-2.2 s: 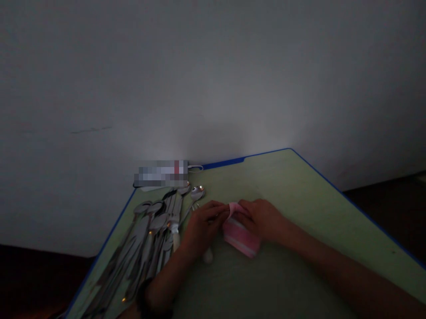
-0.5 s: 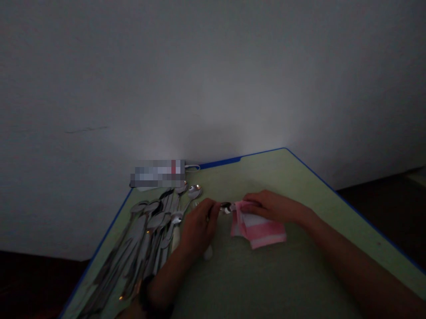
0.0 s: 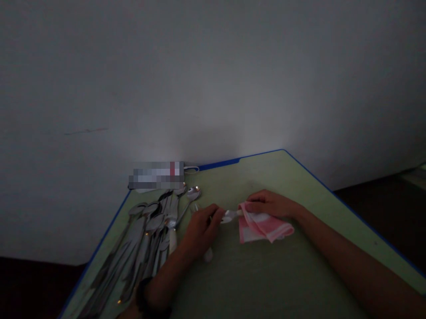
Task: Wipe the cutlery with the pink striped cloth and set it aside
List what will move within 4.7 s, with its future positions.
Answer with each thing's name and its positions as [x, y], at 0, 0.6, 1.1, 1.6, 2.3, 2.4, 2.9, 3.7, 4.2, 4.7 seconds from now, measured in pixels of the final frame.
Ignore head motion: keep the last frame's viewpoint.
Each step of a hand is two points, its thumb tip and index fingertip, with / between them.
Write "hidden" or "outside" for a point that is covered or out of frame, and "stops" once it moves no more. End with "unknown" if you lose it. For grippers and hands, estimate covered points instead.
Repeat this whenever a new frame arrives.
pink striped cloth: [263, 225] [247, 191] [256, 207] [242, 196] [248, 195] [250, 202] [249, 227] [255, 226] [242, 186] [221, 187]
white-handled fork: [237, 214] [228, 201] [232, 209] [226, 211] [226, 206] [227, 207] [226, 222] [228, 204] [210, 166] [199, 167]
left hand: [223, 212]/[219, 226] [219, 206]/[216, 222] [223, 209]/[218, 226] [223, 210]/[222, 224] [219, 207]/[217, 222] [219, 207]/[216, 223] [226, 215]/[223, 229] [220, 200]/[217, 214] [204, 159]/[200, 184] [187, 167]/[187, 177]
right hand: [246, 209]/[249, 216] [252, 183]/[248, 176] [253, 195]/[249, 181] [253, 180]/[246, 183] [252, 188]/[250, 175] [252, 195]/[248, 186] [244, 221]/[246, 207] [233, 210]/[242, 211] [213, 171]/[224, 179] [215, 178]/[208, 169]

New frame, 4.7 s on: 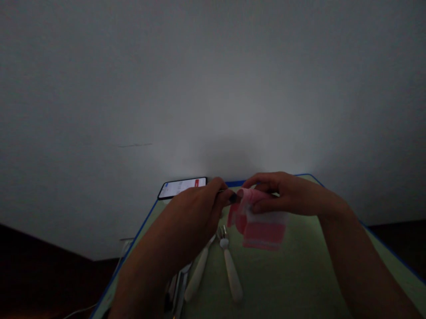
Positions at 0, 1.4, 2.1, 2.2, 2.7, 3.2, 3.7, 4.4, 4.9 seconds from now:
pink striped cloth: [260, 222] [256, 228] [288, 219] [286, 224] [269, 237] [262, 229] [259, 238] [268, 218] [273, 230]
white-handled fork: [239, 197] hidden [251, 195] [249, 202] [238, 200] [235, 201] [238, 200] [245, 200] [246, 210]
left hand: [230, 197]/[226, 205] [244, 190]/[240, 206] [228, 204]/[229, 198] [227, 203]/[227, 201] [242, 210]/[241, 210] [225, 199]/[222, 198] [238, 211]/[236, 204] [221, 201]/[227, 199] [236, 214]/[231, 230]
right hand: [255, 211]/[245, 198] [241, 203]/[243, 210] [264, 196]/[263, 214] [264, 204]/[266, 218] [250, 217]/[260, 222] [248, 212]/[249, 218] [245, 221]/[256, 222] [260, 207]/[260, 205] [259, 218]/[268, 216]

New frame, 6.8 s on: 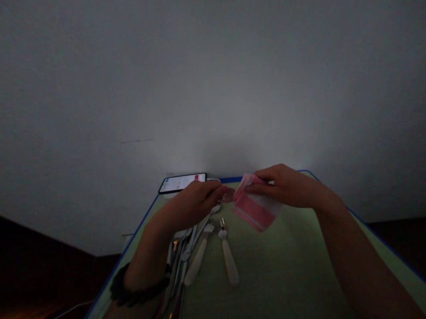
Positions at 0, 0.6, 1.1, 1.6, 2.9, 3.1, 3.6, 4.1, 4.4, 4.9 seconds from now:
pink striped cloth: [256, 205] [256, 210] [261, 217] [260, 212] [263, 214] [270, 213] [267, 221] [253, 218] [259, 213] [254, 219]
white-handled fork: [231, 197] [230, 191] [227, 188] [225, 185] [234, 187] [238, 188] [239, 192] [235, 189] [234, 188] [232, 187]
left hand: [227, 191]/[222, 206] [232, 186]/[229, 201] [242, 188]/[235, 205] [208, 176]/[204, 192] [219, 173]/[210, 198] [219, 169]/[225, 175] [231, 191]/[232, 189] [233, 189]/[233, 191] [221, 185]/[218, 190] [235, 197]/[231, 200]
right hand: [248, 191]/[257, 197] [247, 181]/[244, 190] [240, 196]/[253, 205] [246, 198]/[251, 201] [246, 200]/[256, 200] [249, 195]/[256, 202] [249, 201]/[256, 209] [237, 194]/[244, 207] [246, 198]/[249, 204] [234, 190]/[253, 205]

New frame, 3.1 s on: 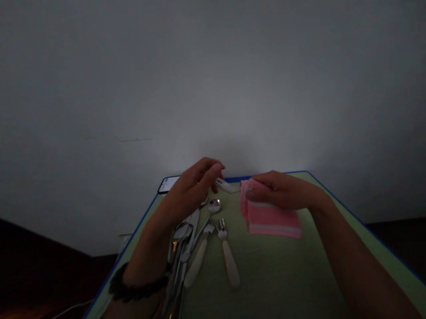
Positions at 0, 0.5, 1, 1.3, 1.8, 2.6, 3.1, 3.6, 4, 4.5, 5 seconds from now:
pink striped cloth: [269, 214] [267, 222] [253, 219] [258, 214] [253, 220] [254, 222] [257, 192] [240, 222] [244, 225] [257, 204] [251, 185]
white-handled fork: [238, 189] [238, 193] [235, 191] [233, 189] [231, 188] [228, 186] [233, 176] [217, 192] [205, 191] [189, 188] [218, 194]
left hand: [218, 171]/[224, 176] [231, 192]/[232, 190] [232, 190]/[232, 192] [220, 186]/[218, 191] [234, 199]/[231, 201] [229, 195]/[226, 194] [206, 160]/[215, 169] [188, 160]/[189, 172] [220, 162]/[217, 181] [144, 157]/[137, 178] [181, 159]/[178, 178]
right hand: [248, 196]/[255, 203] [248, 202]/[256, 210] [236, 195]/[244, 208] [246, 200]/[249, 205] [234, 191]/[252, 206] [238, 208]/[248, 212] [250, 182]/[252, 181] [226, 206]/[238, 206] [227, 204]/[239, 213] [246, 186]/[248, 198] [257, 162]/[243, 174]

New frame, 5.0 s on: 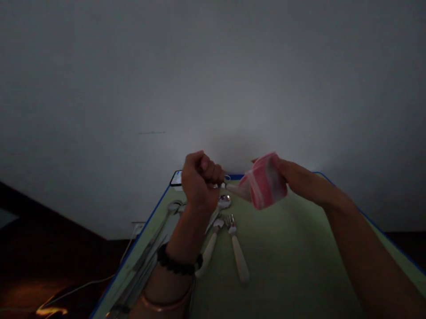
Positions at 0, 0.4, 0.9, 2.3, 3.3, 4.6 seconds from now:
pink striped cloth: [264, 182] [263, 229] [274, 194] [262, 198] [255, 179] [268, 193]
white-handled fork: [232, 189] [238, 195] [237, 194] [247, 170] [236, 200] [252, 175]
left hand: [197, 152]/[194, 170] [215, 158]/[213, 176] [210, 156]/[207, 173] [242, 163]/[249, 167] [241, 173]/[244, 186] [250, 172]/[248, 172]
right hand: [273, 158]/[256, 170] [244, 206]/[256, 215] [261, 170]/[266, 181] [255, 180]/[254, 201] [259, 170]/[259, 163] [264, 159]/[258, 175]

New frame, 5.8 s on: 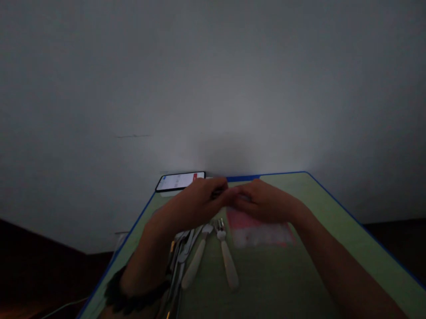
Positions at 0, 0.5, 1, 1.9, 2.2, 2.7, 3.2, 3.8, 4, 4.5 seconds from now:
pink striped cloth: [258, 228] [252, 233] [262, 249] [250, 240] [250, 244] [257, 235] [258, 220] [255, 231] [257, 238] [250, 244]
white-handled fork: [227, 189] [221, 215] [235, 225] hidden hidden [237, 216] [241, 202] [240, 204] [239, 211] [237, 210]
left hand: [234, 193]/[224, 204] [226, 208]/[226, 219] [240, 218]/[234, 230] [242, 215]/[235, 222] [242, 215]/[237, 226] [237, 210]/[234, 223] [231, 201]/[231, 194] [231, 204]/[232, 191] [233, 206]/[236, 194] [237, 210]/[242, 204]
right hand: [230, 201]/[229, 208] [236, 223]/[238, 223] [248, 230]/[246, 236] [245, 225]/[246, 224] [246, 224]/[248, 226] [247, 221]/[249, 224] [254, 211]/[246, 206] [247, 215]/[246, 221] [246, 223]/[243, 225] [242, 220]/[247, 228]

